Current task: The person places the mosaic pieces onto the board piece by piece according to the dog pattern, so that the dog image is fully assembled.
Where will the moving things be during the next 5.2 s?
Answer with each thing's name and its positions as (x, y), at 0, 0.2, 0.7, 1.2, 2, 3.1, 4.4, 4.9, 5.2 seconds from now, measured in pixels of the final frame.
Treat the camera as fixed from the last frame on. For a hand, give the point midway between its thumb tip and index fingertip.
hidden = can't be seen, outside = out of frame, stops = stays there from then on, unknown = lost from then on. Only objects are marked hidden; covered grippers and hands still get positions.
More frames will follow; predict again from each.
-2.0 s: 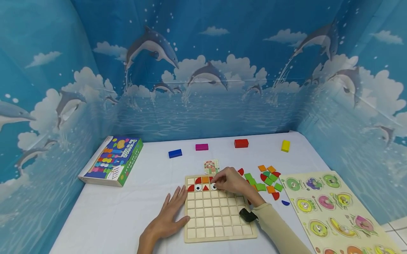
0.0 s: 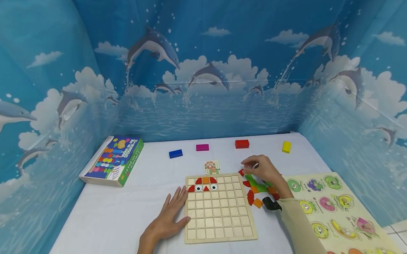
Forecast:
red quarter-circle tile: (242, 172) (242, 172) (242, 172) (237, 170) (233, 170) (221, 186) stops
right hand: (248, 168) (248, 170) (248, 173) (249, 173) (241, 172) (228, 184) (229, 187) (244, 175) (260, 171)

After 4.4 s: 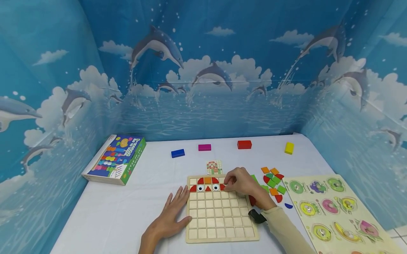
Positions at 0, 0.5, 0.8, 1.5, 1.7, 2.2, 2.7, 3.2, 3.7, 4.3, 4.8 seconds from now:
green square tile: (253, 177) (253, 177) (253, 177) (253, 177) (253, 177) (254, 178) (249, 176) (229, 183) (204, 195) (194, 195) (192, 196)
right hand: (231, 187) (246, 175) (262, 172) (258, 178) (258, 179) (259, 178) (254, 174) (236, 179) (211, 192) (201, 192) (200, 195)

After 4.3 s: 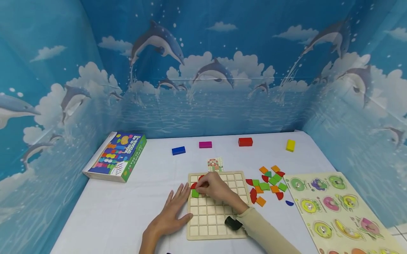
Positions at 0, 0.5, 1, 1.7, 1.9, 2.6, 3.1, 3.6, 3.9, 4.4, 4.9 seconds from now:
red quarter-circle tile: (249, 181) (249, 181) (249, 181) (249, 181) (249, 181) (248, 178) (228, 184) (213, 189) (205, 193) stops
right hand: (202, 190) (201, 193) (201, 194) (248, 176) (253, 180) (250, 180) (233, 185) (219, 187) (211, 191) stops

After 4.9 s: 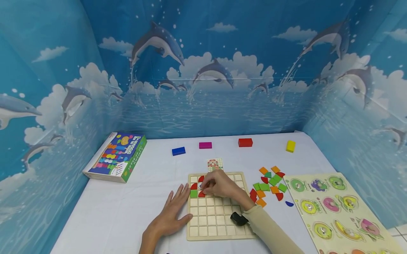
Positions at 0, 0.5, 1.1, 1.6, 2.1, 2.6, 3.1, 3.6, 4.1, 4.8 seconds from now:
red quarter-circle tile: (265, 180) (265, 180) (265, 180) (265, 180) (266, 180) (267, 182) (266, 181) (256, 177) (225, 192) (225, 192)
right hand: (208, 190) (209, 191) (226, 181) (271, 179) (271, 181) (273, 183) (274, 183) (263, 181) (244, 190) (230, 192)

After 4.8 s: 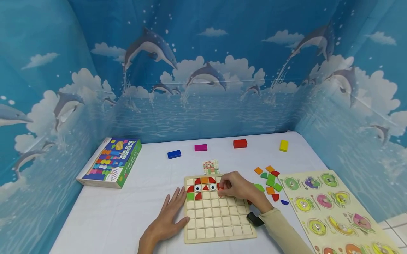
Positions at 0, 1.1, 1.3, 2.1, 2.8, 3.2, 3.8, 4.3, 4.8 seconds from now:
right hand: (226, 192) (222, 198) (221, 195) (222, 195) (221, 191) (221, 192) (220, 190) (220, 193) (218, 193)

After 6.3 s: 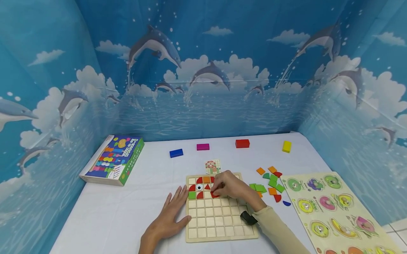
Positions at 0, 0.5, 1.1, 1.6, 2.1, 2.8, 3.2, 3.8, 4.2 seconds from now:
green square tile: (261, 188) (261, 188) (261, 188) (261, 188) (261, 188) (261, 188) (258, 184) (237, 188) (227, 192)
right hand: (218, 193) (217, 196) (219, 195) (219, 196) (231, 186) (260, 187) (259, 184) (241, 185) (232, 190)

